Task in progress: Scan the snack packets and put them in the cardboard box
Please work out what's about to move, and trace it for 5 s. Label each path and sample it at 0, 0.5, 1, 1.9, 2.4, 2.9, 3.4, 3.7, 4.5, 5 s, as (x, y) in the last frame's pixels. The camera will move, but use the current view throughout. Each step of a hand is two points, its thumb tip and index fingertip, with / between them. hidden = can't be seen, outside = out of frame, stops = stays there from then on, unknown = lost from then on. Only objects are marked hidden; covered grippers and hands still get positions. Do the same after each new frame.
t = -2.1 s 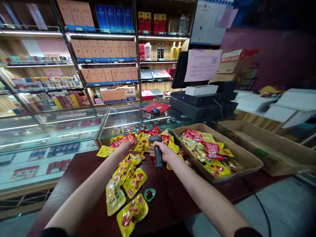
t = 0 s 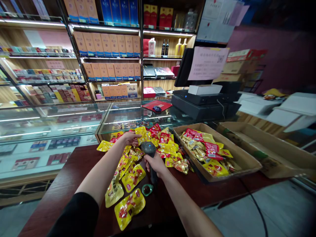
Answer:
dark handheld barcode scanner: (150, 157) (150, 157) (157, 149) (238, 157) (206, 152) (154, 151) (144, 158) (145, 151) (156, 141) (156, 147)
small yellow snack packet: (141, 134) (141, 135) (161, 139) (207, 149) (215, 157) (223, 167) stops
yellow snack packet: (123, 166) (123, 166) (123, 166) (123, 166) (123, 166) (123, 166) (127, 161) (130, 154) (142, 144) (143, 136)
right hand: (144, 157)/(146, 160) (143, 157)/(146, 161) (151, 148)/(151, 147) (228, 150)/(223, 146) (200, 148)/(196, 144) (150, 148)/(148, 147) (139, 156)/(137, 154) (141, 150)/(139, 147) (151, 140)/(150, 136) (148, 146)/(149, 150)

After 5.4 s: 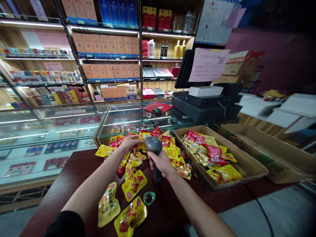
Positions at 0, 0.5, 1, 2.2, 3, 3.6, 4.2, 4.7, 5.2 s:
dark handheld barcode scanner: (155, 155) (155, 154) (161, 151) (237, 159) (158, 169) (155, 168) (156, 159) (162, 155) (156, 162)
yellow snack packet: (144, 140) (144, 140) (144, 147) (234, 174) stops
yellow snack packet with red label: (134, 185) (134, 185) (134, 185) (134, 185) (134, 185) (138, 178) (140, 161) (143, 152) (145, 138)
left hand: (145, 141)/(141, 138) (145, 142)/(144, 138) (144, 145)/(142, 144) (191, 138)/(195, 148) (130, 168)/(130, 165) (139, 185)/(139, 175) (138, 158)/(140, 156) (144, 150)/(141, 149) (145, 137)/(141, 136)
right hand: (147, 152)/(149, 158) (148, 153)/(150, 157) (156, 147)/(154, 145) (229, 154)/(223, 147) (152, 165)/(150, 164) (150, 164)/(148, 162) (151, 157)/(146, 154) (156, 154)/(154, 150) (149, 161)/(150, 162)

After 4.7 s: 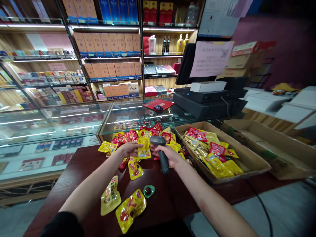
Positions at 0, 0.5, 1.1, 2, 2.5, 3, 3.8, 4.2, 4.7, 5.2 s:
dark handheld barcode scanner: (161, 151) (155, 157) (154, 155) (163, 145) (214, 134) (226, 133) (173, 155) (152, 164) (155, 156) (155, 149)
yellow snack packet with red label: (144, 148) (145, 134) hidden hidden (194, 131) (218, 168) stops
yellow snack packet with red print: (135, 170) (135, 170) (135, 170) (135, 170) (135, 170) (135, 170) (135, 170) (137, 171) (136, 159) (141, 151)
left hand: (144, 145)/(142, 145) (146, 133)/(142, 132) unknown
right hand: (155, 150)/(153, 146) (148, 156)/(149, 157) (147, 154)/(150, 158) (156, 143)/(157, 143) (205, 128)/(205, 128) (219, 126)/(218, 127) unknown

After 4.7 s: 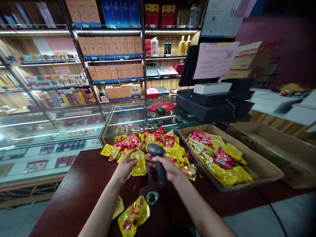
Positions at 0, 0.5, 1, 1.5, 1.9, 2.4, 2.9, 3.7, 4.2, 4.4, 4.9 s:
dark handheld barcode scanner: (159, 161) (158, 153) (159, 155) (156, 157) (156, 157) (156, 157) (161, 155) (258, 147) (180, 150) (160, 158) (153, 165)
yellow snack packet with red print: (138, 164) (143, 155) (144, 144) (144, 141) (144, 141) (144, 141) (147, 148) (221, 147) (214, 152) stops
left hand: (140, 161)/(137, 149) (144, 153)/(144, 152) (146, 144)/(141, 144) (145, 145)/(140, 145) (146, 146)/(141, 145) (145, 147)/(141, 146) (148, 146)/(145, 146) (216, 135)/(217, 137) (157, 140)/(157, 141) (141, 148)/(141, 146) (134, 156)/(135, 154)
right hand: (152, 159)/(150, 155) (153, 153)/(151, 147) (152, 154)/(153, 156) (149, 156)/(151, 160) (150, 156)/(151, 159) (150, 156)/(152, 159) (155, 153)/(154, 151) (247, 139)/(246, 137) (174, 146)/(174, 145) (154, 154)/(153, 153) (147, 159)/(147, 159)

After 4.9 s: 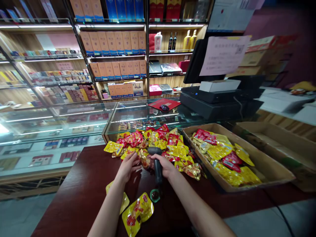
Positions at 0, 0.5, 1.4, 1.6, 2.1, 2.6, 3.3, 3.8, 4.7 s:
dark handheld barcode scanner: (157, 163) (160, 161) (165, 157) (163, 158) (162, 158) (162, 157) (215, 140) (247, 135) (156, 155)
gold foil snack packet: (145, 160) (145, 164) (150, 141) (150, 141) (149, 141) (149, 141) (194, 134) hidden hidden
left hand: (138, 153)/(138, 151) (145, 157)/(142, 153) (150, 137)/(145, 135) (150, 135)/(145, 133) (150, 136)/(145, 133) (151, 136)/(146, 133) (181, 120)/(189, 129) (193, 114)/(202, 126) (135, 148)/(141, 150)
right hand: (151, 157)/(151, 157) (154, 158)/(152, 156) (158, 156)/(158, 156) (156, 156)/(156, 159) (155, 157)/(156, 160) (155, 155)/(156, 159) (207, 133)/(207, 132) (238, 129)/(236, 127) (151, 152)/(152, 152)

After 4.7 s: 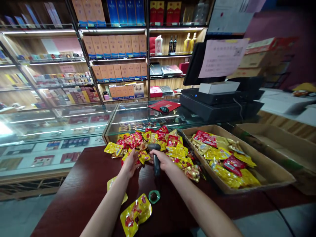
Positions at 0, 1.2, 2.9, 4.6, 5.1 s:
dark handheld barcode scanner: (156, 157) (164, 147) (155, 164) (173, 144) (246, 144)
little yellow snack packet: (144, 157) (150, 141) (149, 139) hidden (219, 153)
left hand: (135, 149)/(140, 151) (150, 142)/(147, 139) (149, 141)/(147, 139) unknown
right hand: (150, 153)/(151, 154) (159, 138)/(155, 136) (150, 164)/(152, 168) (168, 136)/(166, 137) (237, 134)/(239, 136)

